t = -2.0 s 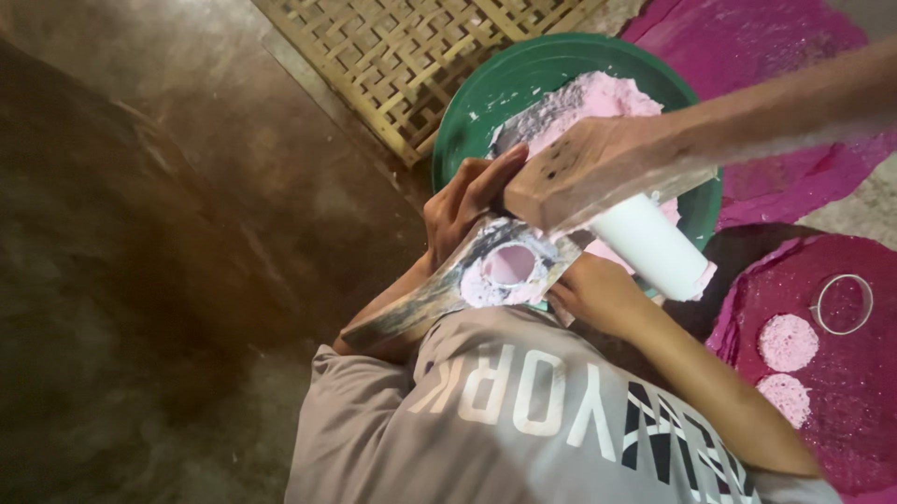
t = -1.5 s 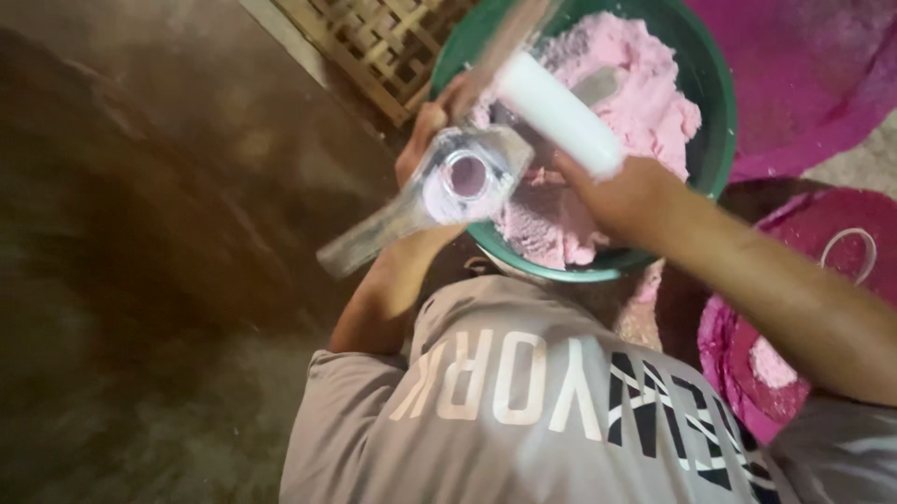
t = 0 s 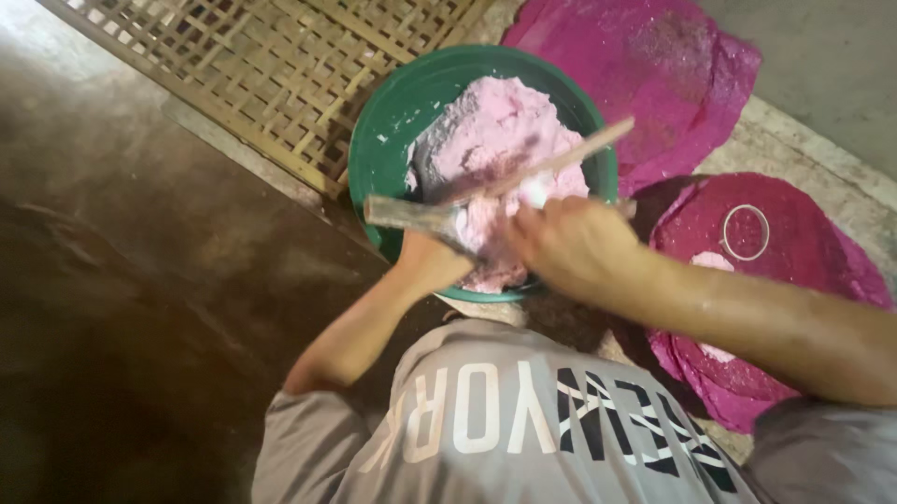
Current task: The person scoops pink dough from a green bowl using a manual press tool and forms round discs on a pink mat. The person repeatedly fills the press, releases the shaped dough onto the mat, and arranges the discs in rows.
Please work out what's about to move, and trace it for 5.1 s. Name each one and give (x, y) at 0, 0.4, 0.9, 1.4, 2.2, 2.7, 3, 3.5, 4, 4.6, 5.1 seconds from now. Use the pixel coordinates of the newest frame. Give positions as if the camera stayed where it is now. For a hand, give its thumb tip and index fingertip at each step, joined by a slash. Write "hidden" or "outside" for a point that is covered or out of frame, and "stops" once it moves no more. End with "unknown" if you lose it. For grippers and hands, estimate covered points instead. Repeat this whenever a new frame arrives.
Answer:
wooden press base with brass cylinder: (465, 227) (462, 210) (457, 200) (415, 168) (345, 112) (625, 306) (711, 352) (817, 396) (803, 364) (806, 343) (715, 321)
wooden press handle with white plunger: (519, 176) (518, 150) (522, 134) (439, 65) (356, 22) (856, 345) (887, 467) outside (874, 417) (885, 412) (780, 330)
white ring mold: (746, 232) (746, 232) (746, 232) (746, 232) (746, 232) (746, 232) (746, 232) (746, 232) (746, 232) (730, 252) (763, 247)
flat dough spatula: hidden hidden hidden (465, 133) (492, 241) (479, 238) stops
left hand: (500, 237)/(495, 197) (486, 226)/(470, 179) (465, 207)/(472, 153) (438, 162)/(407, 101) (413, 137)/(361, 111) (633, 347)/(649, 303) (723, 391)/(734, 353) (835, 431)/(853, 399) (680, 208)/(650, 166) (674, 281)/(701, 265) (738, 176)/(820, 194)
right hand: (536, 238)/(525, 221) (572, 231)/(569, 219) (540, 232)/(536, 210) (497, 207)/(483, 161) (511, 257)/(487, 223) (884, 339)/outside (845, 465)/outside (881, 459)/outside (779, 461)/(790, 420) (786, 447)/(794, 438) (829, 364)/(734, 354)

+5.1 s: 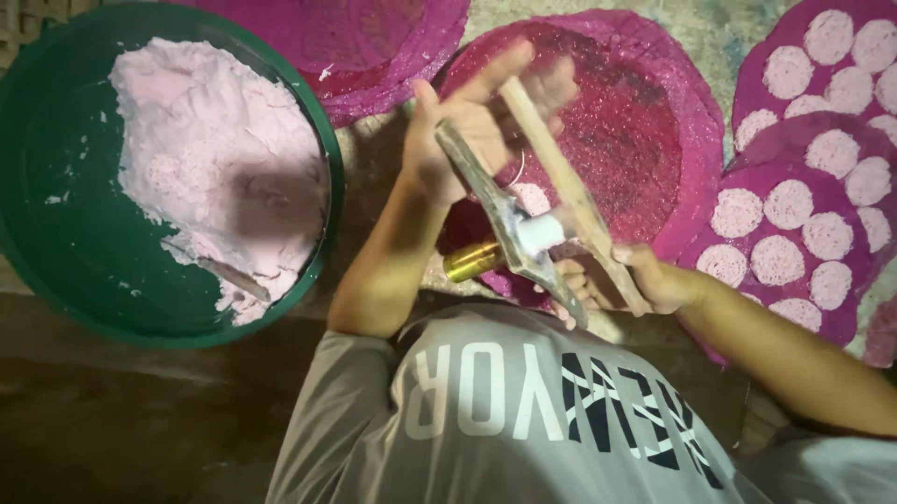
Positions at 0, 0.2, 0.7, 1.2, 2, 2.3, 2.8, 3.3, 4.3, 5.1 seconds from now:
wooden press base with brass cylinder: (513, 235) (537, 194) (506, 167) (500, 137) (511, 133) (498, 118) (737, 175) (795, 190) (683, 152) (523, 163)
wooden press handle with white plunger: (577, 213) (598, 150) (542, 130) (538, 98) (544, 98) (559, 110) (801, 198) (837, 226) (736, 158) (547, 129)
white ring mold: (505, 161) (505, 161) (505, 161) (505, 161) (505, 161) (505, 161) (512, 157) (531, 88) (514, 148) (510, 159)
round dark pink mesh mat: (582, 154) (582, 154) (582, 154) (582, 154) (582, 154) (582, 154) (582, 154) (581, 156) (590, 180) (590, 180)
left hand: (412, 81)/(528, 44) (446, 45)/(496, 48) (401, 35)/(422, 48) outside outside (449, 40)/(471, 45) (513, 195)/(513, 95) (467, 96)/(458, 72) (509, 162)/(517, 127) (426, 50)/(444, 78)
right hand: (621, 245)/(553, 250) (652, 178)/(596, 214) (592, 148)/(584, 211) (580, 128)/(573, 170) (580, 122)/(585, 174) (599, 166)/(564, 178) (778, 257)/(731, 196) (820, 283)/(747, 236) (743, 215)/(674, 192) (589, 132)/(610, 183)

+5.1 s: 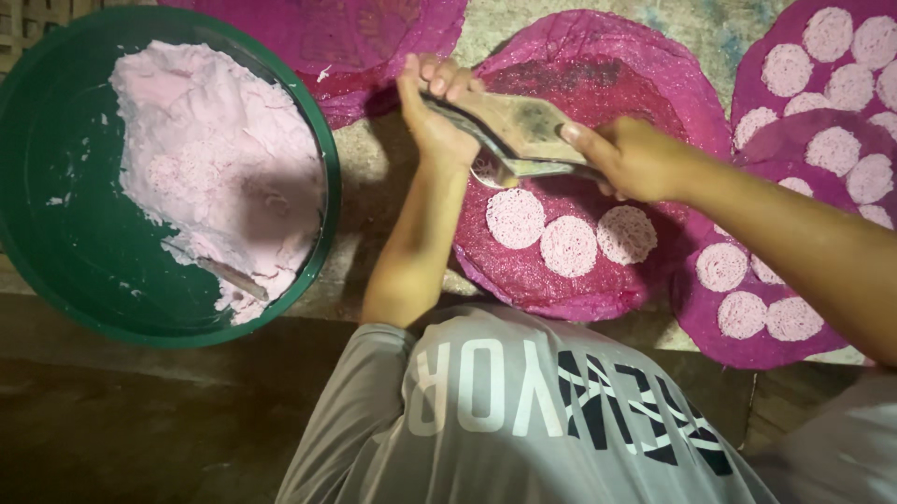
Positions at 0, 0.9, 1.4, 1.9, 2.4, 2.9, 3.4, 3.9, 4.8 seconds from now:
wooden press base with brass cylinder: (507, 164) (519, 127) (516, 105) outside outside outside outside (92, 326) outside
wooden press handle with white plunger: (530, 129) (539, 94) (550, 80) outside (234, 466) outside outside (30, 227) outside
flat dough spatula: (233, 277) (233, 277) (233, 277) (233, 277) (235, 264) (237, 247) (240, 225) (147, 269) (103, 173)
left hand: (407, 57)/(426, 83) (427, 13)/(443, 35) (486, 147)/(448, 82) outside/(425, 458) outside outside outside (113, 322)/(49, 294) outside
right hand: (570, 131)/(595, 180) (577, 106)/(599, 134) (567, 143)/(570, 121) outside/(435, 488) (277, 434)/(220, 413) (205, 336)/(190, 317) (189, 300)/(186, 276) (46, 392)/(53, 371) (132, 304)/(95, 263)

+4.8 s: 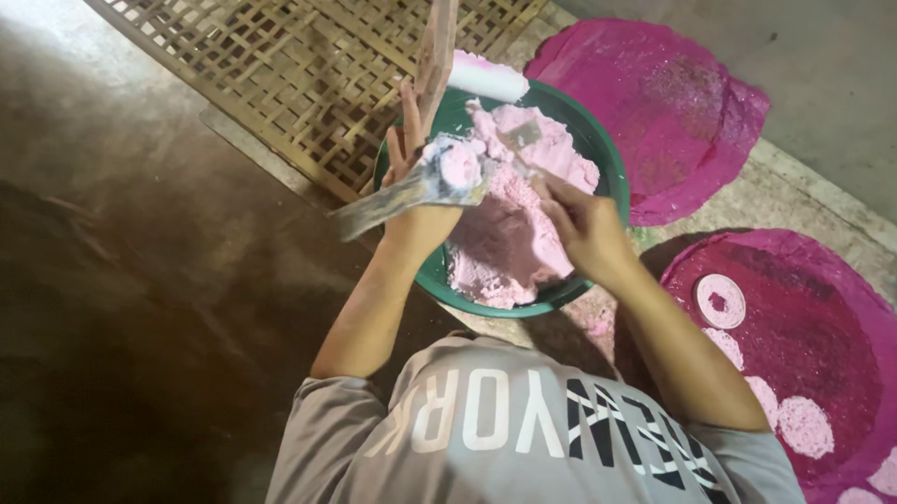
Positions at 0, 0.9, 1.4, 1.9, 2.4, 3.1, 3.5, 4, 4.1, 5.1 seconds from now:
wooden press base with brass cylinder: (451, 174) (465, 203) (369, 181) (635, 321) (749, 375) (860, 322) (806, 312) (802, 304) (798, 291) outside
wooden press handle with white plunger: (442, 67) (513, 147) (423, 89) (889, 370) (853, 420) outside (866, 306) (853, 301) (849, 293) outside
white ring mold: (720, 301) (720, 301) (720, 301) (720, 301) (720, 301) (720, 301) (720, 301) (720, 301) (720, 301) (747, 305)
flat dough spatula: (527, 143) (504, 199) (490, 232) hidden hidden hidden (552, 265) stops
left hand: (475, 170)/(448, 126) (483, 214)/(479, 156) (413, 201)/(419, 191) (635, 350)/(650, 330) (776, 443)/(801, 412) (881, 225)/outside (801, 194)/(829, 206) (787, 192)/(808, 204) (804, 182)/(829, 196) (725, 329)/(781, 273)
right hand: (544, 208)/(540, 178) (532, 228)/(529, 219) (539, 232)/(525, 169) (841, 375)/(867, 331) (841, 441)/(884, 386) outside/(832, 400) (894, 348)/(832, 381) (872, 335)/(827, 379) (877, 331)/(822, 364) outside

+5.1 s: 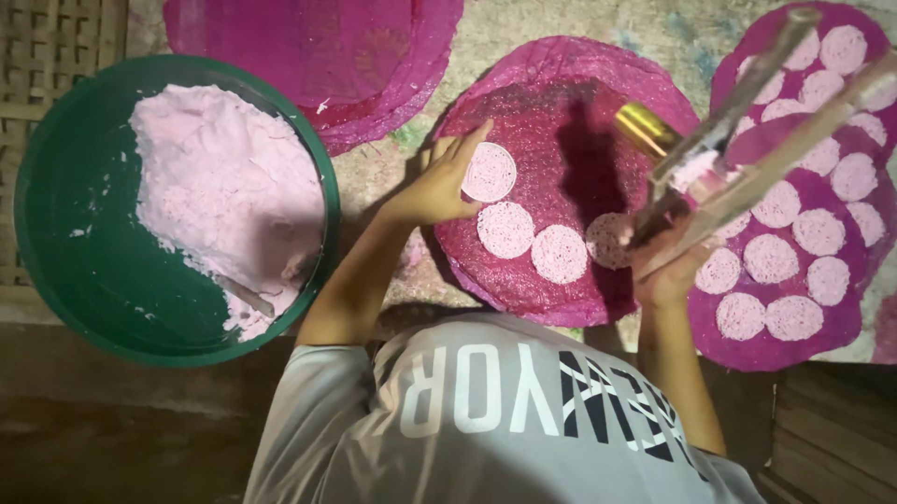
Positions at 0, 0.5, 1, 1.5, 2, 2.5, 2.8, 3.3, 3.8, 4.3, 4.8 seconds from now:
wooden press base with brass cylinder: (680, 165) (750, 207) (721, 214) (695, 194) (517, 212) (486, 199) (505, 182) (489, 191) (501, 177) (507, 164) (604, 152)
wooden press handle with white plunger: (750, 189) (800, 249) (764, 258) (755, 232) (553, 182) (506, 171) (526, 154) (508, 164) (521, 147) (532, 140) (639, 160)
white ring mold: (486, 171) (538, 119) (501, 164) (499, 185) (486, 191) (486, 191) (486, 191) (486, 191) (486, 191) (486, 191) (491, 201)
left hand: (481, 208)/(489, 121) (523, 136)/(518, 49) (455, 201)/(437, 172) (488, 218)/(496, 210) (403, 108)/(457, 90) (385, 115)/(400, 125) (404, 105)/(422, 113) (392, 101)/(410, 113) (401, 79)/(421, 91) (458, 134)/(478, 129) (459, 221)/(475, 185)
right hand: (712, 238)/(661, 209) (774, 290)/(720, 237) (752, 297)/(708, 241) (730, 285)/(684, 225) (601, 201)/(590, 250) (538, 187)/(553, 213) (554, 171)/(578, 187) (541, 177)/(567, 211) (552, 159)/(577, 199) (564, 159)/(581, 192) (650, 201)/(610, 219)

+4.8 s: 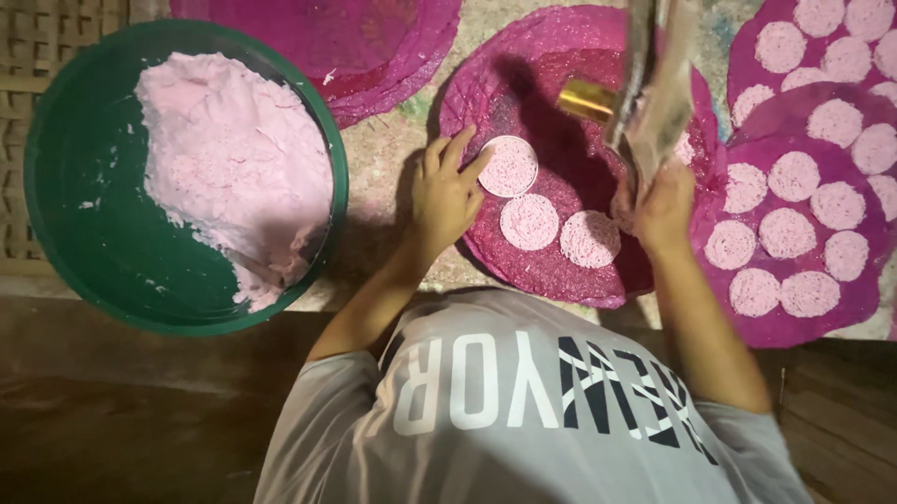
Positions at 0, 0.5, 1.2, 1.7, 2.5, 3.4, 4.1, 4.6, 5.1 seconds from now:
wooden press base with brass cylinder: (624, 112) (708, 168) (643, 214) (454, 450) (61, 429) (118, 337) outside (21, 353) (60, 387)
wooden press handle with white plunger: (662, 119) (744, 181) (679, 248) (511, 489) (288, 315) (93, 233) outside outside outside
white ring mold: (506, 165) (510, 171) (547, 174) (574, 176) (574, 176) (574, 176) (574, 176) hidden hidden
flat dough spatula: (258, 272) (258, 272) (258, 272) (258, 272) (258, 272) (258, 272) (258, 272) (258, 307) hidden
left hand: (471, 190)/(488, 150) (498, 208)/(507, 120) (626, 215)/(694, 153) (459, 430)/(473, 395) (149, 445)/(171, 403) (182, 339)/(164, 318) (28, 338)/outside (58, 319)/(7, 322) (94, 343)/(31, 347)
right hand: (673, 161)/(628, 183) (735, 229)/(693, 198) (637, 279)/(683, 269) (560, 491)/(544, 426) (303, 247)/(291, 243) (215, 317)/(131, 346) (215, 259)/(180, 264) (275, 328)/(257, 334) (194, 294)/(103, 260)

